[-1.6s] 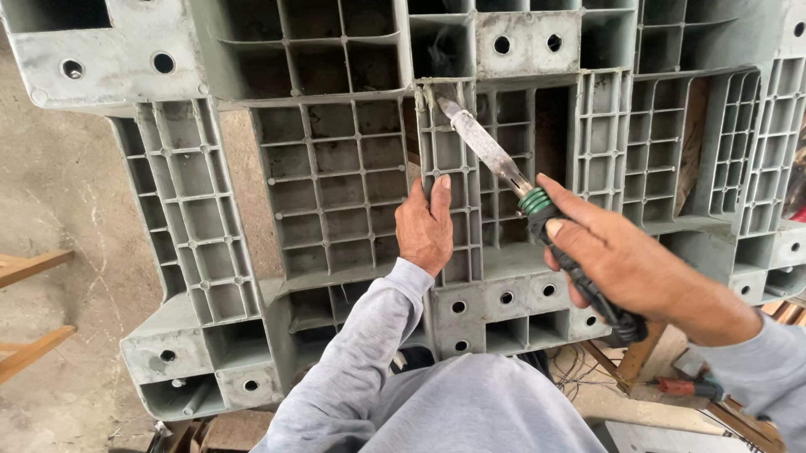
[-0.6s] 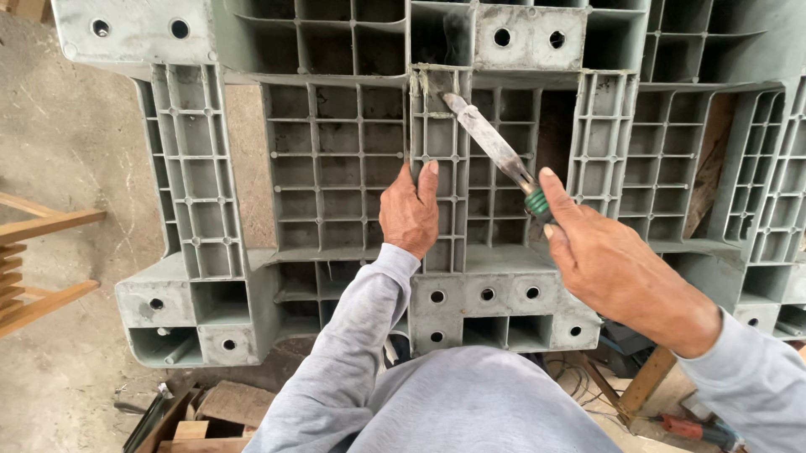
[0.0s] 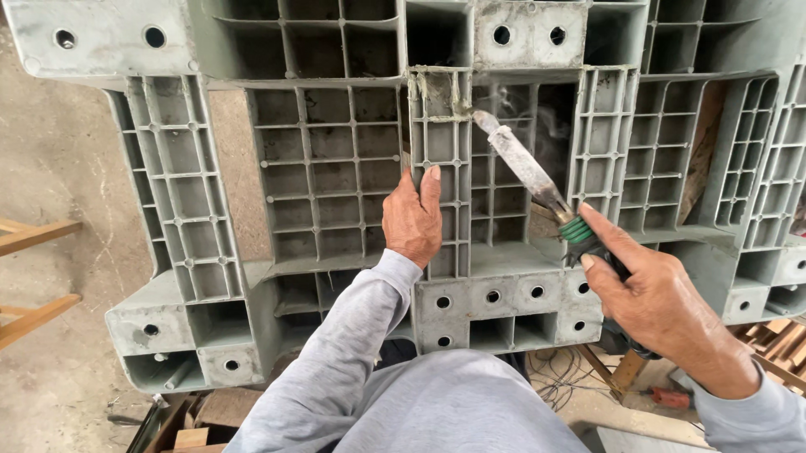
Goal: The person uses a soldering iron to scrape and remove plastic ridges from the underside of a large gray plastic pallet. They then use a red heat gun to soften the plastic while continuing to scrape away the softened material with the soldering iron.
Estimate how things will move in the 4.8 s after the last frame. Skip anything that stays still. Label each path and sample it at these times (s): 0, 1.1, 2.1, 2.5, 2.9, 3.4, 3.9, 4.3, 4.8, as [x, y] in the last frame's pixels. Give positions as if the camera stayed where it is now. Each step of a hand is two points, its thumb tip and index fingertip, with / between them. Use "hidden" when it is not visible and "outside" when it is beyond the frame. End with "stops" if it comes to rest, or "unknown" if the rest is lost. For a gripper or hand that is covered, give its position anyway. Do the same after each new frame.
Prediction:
soldering iron with green and black handle: [572, 226] [539, 206] [560, 183] [580, 188] [542, 165] [525, 153] [530, 148] [520, 148] [518, 139]
left hand: [435, 168]/[421, 179] [420, 161]/[379, 163] [424, 155]/[380, 160] [414, 157]/[373, 161] [416, 162]/[377, 158] [415, 158]/[373, 153] [420, 161]/[370, 149] [493, 197]/[488, 180] [515, 145]/[535, 158]
right hand: [584, 264]/[583, 210] [571, 206]/[529, 213] [595, 176]/[538, 191] [607, 211]/[577, 170] [565, 181]/[546, 149] [539, 165]/[527, 130] [547, 163]/[532, 129] [538, 162]/[527, 131] [551, 168]/[535, 126]

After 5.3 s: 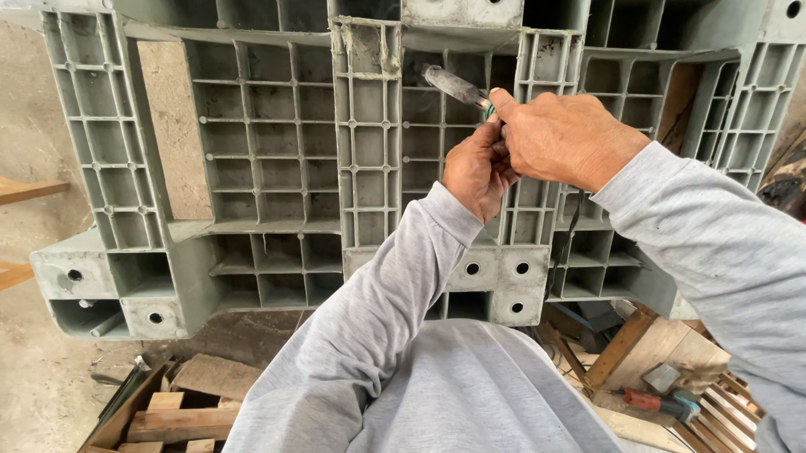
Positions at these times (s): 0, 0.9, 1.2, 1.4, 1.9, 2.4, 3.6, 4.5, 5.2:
soldering iron with green and black handle: [490, 109] [492, 108] [491, 108] [491, 110] [492, 106] [498, 105] [488, 96] [415, 160] [397, 156]
left hand: [491, 116]/[512, 128] [492, 113]/[510, 126] [492, 118]/[510, 128] [494, 117]/[512, 127] [491, 114]/[509, 124] [500, 113]/[519, 123] [491, 109]/[513, 115] [435, 170]/[435, 183] [416, 187]/[395, 201]
right hand: [516, 149]/[512, 100] [514, 127]/[505, 89] [513, 129]/[505, 93] [516, 135]/[508, 96] [520, 135]/[510, 94] [525, 124]/[513, 96] [513, 120]/[512, 89] [443, 209]/[436, 173] [510, 345]/[499, 329]

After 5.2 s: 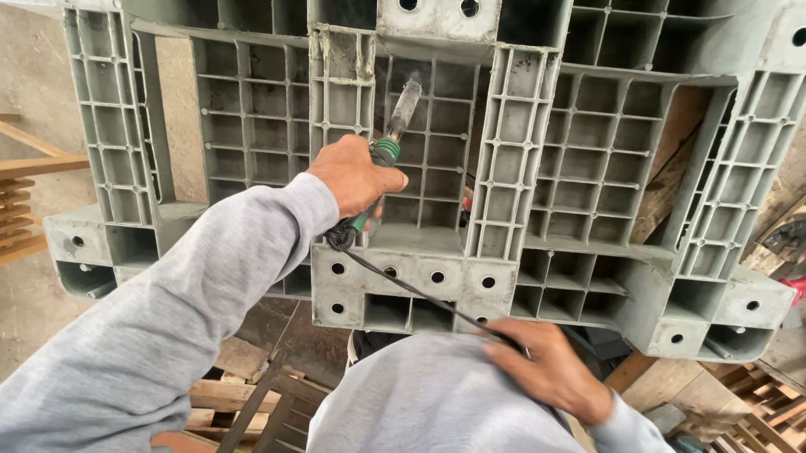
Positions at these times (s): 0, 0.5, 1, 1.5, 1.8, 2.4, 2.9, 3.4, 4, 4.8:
soldering iron with green and black handle: [385, 150] [393, 155] [409, 148] [400, 137] [406, 142] [422, 143] [435, 134] [420, 129] [412, 130] [425, 125]
left hand: [401, 182]/[382, 194] [403, 183]/[374, 189] [414, 178]/[406, 178] [395, 173]/[364, 181] [393, 176]/[377, 191] [423, 172]/[403, 196] [441, 155]/[428, 175] [413, 168]/[393, 172] [408, 165]/[384, 160] [402, 158]/[392, 148]
right hand: [488, 350]/[481, 334] [517, 385]/[499, 361] [444, 301]/[433, 285] [454, 293]/[445, 277] [452, 292]/[443, 275] [454, 286]/[441, 270] [454, 286]/[440, 270] [454, 285]/[440, 270] [453, 278]/[441, 263] [456, 277]/[450, 262]

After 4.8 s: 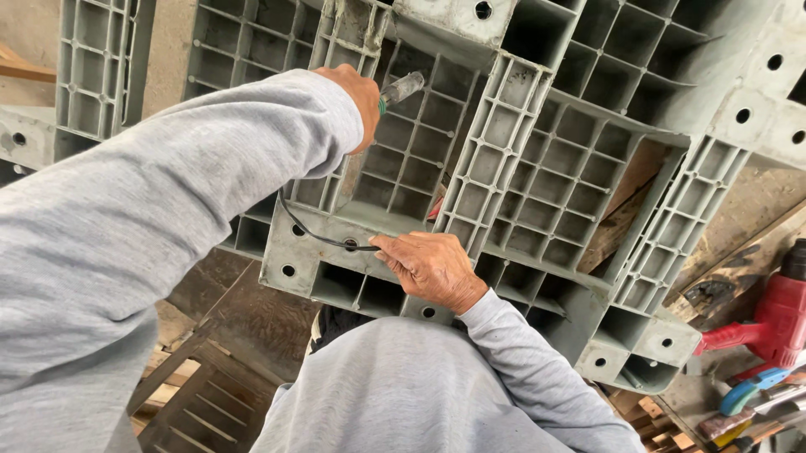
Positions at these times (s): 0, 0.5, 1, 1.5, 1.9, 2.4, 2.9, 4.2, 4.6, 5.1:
soldering iron with green and black handle: [382, 104] [384, 87] [376, 96] [389, 104] [395, 99] [395, 84] [387, 103] [433, 192] [557, 254] [714, 337]
large gray plastic pallet: [422, 126] [422, 126] [422, 126] [422, 126] [422, 126] [422, 126] [422, 126] [422, 126] [422, 126] [408, 95]
left hand: [351, 130]/[345, 119] [370, 121]/[350, 121] [372, 120]/[347, 144] [381, 130]/[367, 151] [396, 120]/[376, 141] [390, 104]/[360, 110] [382, 128]/[360, 150] [443, 255]/[417, 197] [484, 270]/[481, 194] [468, 157]/[450, 161]
right hand: [376, 257]/[374, 241] [379, 255]/[374, 241] [380, 259]/[376, 242] [380, 257]/[376, 241] [380, 256]/[375, 240] [380, 253]/[374, 238] [379, 256]/[374, 241] [427, 248]/[406, 216] [516, 283]/[515, 268] [661, 348]/[676, 347]

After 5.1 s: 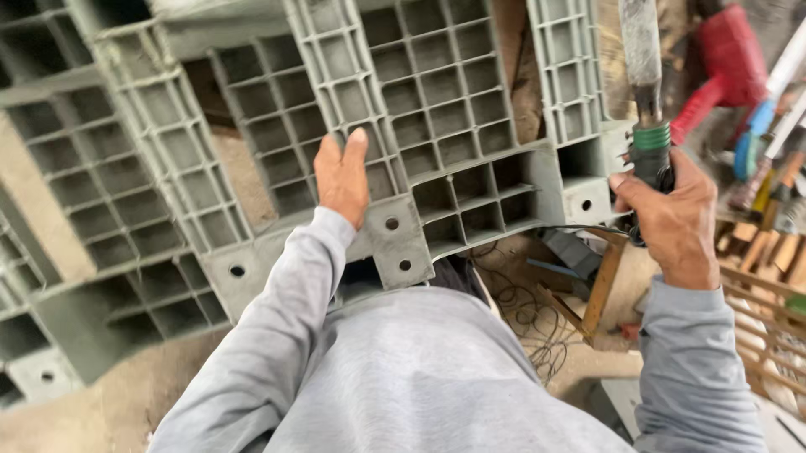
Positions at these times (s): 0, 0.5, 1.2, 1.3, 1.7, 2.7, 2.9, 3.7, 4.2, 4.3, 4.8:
soldering iron with green and black handle: [651, 136] [616, 75] [633, 107] [629, 133] [603, 173] [567, 336] [560, 338] [565, 288] [568, 275] [568, 271] [563, 269]
large gray plastic pallet: [252, 120] [306, 148] [346, 121] [341, 119] [293, 53] [537, 45] stops
left hand: [356, 132]/[348, 146] [342, 121]/[321, 140] [368, 117]/[340, 125] [374, 127]/[345, 136] [368, 140]/[335, 141] [535, 146]/[538, 133] [613, 141]/[613, 130] [595, 154]/[561, 143] [598, 154]/[558, 138] [602, 157]/[560, 141] [601, 154]/[566, 144]
right hand: [616, 176]/[629, 167] [594, 117]/[604, 100] [606, 150]/[617, 139] [603, 168]/[615, 156] [579, 200]/[591, 193] [566, 363]/[558, 330] [571, 374]/[557, 333] [573, 317]/[548, 299] [566, 298]/[549, 285] [564, 293]/[549, 284] [558, 292]/[547, 277]

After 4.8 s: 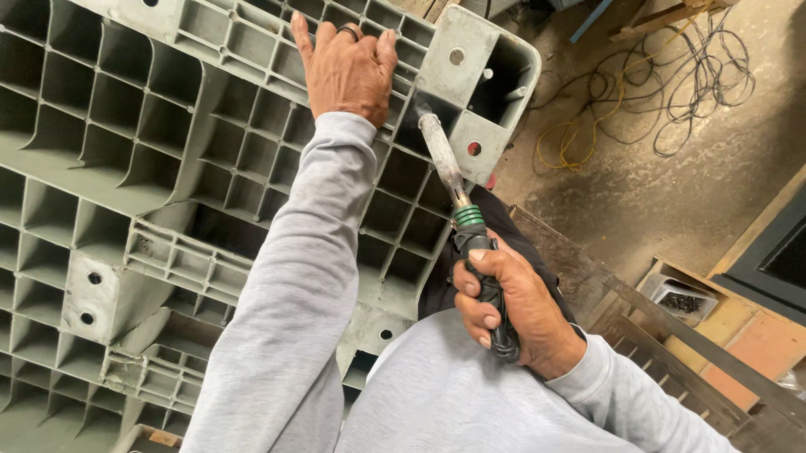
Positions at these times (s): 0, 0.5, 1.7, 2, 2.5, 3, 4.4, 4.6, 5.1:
soldering iron with green and black handle: [467, 216] [472, 217] [491, 186] [495, 191] [487, 188] [483, 183] [541, 187] [519, 173] [500, 171]
left hand: [392, 29]/[376, 60] [388, 26]/[371, 72] [390, 9]/[379, 49] [389, 2]/[378, 45] [386, 0]/[375, 44] [388, 2]/[376, 40] outside/[364, 20] outside/[365, 21] outside/[357, 0]
right hand: [476, 255]/[465, 239] [487, 253]/[469, 233] [519, 214]/[481, 198] [524, 223]/[489, 211] [513, 219]/[483, 209] [512, 211]/[473, 202] [553, 221]/[534, 207] [530, 207]/[514, 193] [513, 205]/[495, 180]

